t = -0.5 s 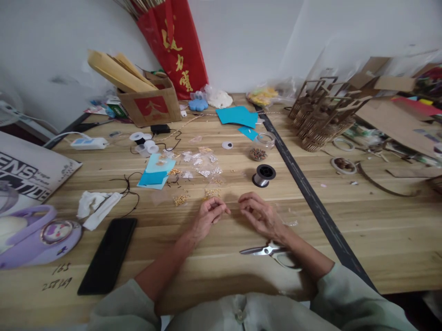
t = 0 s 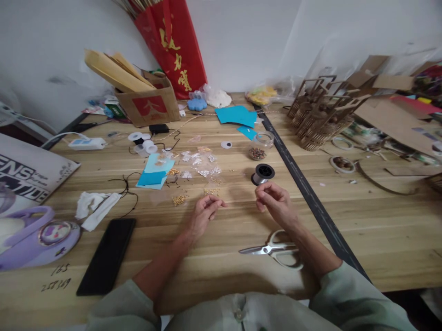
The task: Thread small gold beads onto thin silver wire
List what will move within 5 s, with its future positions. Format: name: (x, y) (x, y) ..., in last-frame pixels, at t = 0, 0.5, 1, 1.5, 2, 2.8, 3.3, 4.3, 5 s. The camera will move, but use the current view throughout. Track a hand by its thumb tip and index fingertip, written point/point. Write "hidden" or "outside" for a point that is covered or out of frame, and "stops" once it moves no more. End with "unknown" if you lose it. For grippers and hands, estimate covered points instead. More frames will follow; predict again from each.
thin silver wire with gold beads: (240, 199) (246, 195) (243, 195) (237, 198) (230, 209) (233, 212) (233, 214) (231, 209) (232, 209)
left hand: (223, 202)/(220, 204) (221, 200)/(218, 202) (224, 202)/(220, 204) (227, 206)/(226, 204) (232, 210)/(231, 205) (235, 213)/(229, 214) (234, 215)/(230, 218) (231, 210)/(228, 212) (232, 211)/(229, 213)
right hand: (260, 193)/(260, 194) (275, 183)/(274, 185) (266, 189)/(266, 190) (251, 199)/(248, 197) (234, 216)/(228, 215) (235, 217)/(232, 216) (235, 217)/(233, 217) (236, 211)/(234, 213) (235, 213)/(237, 219)

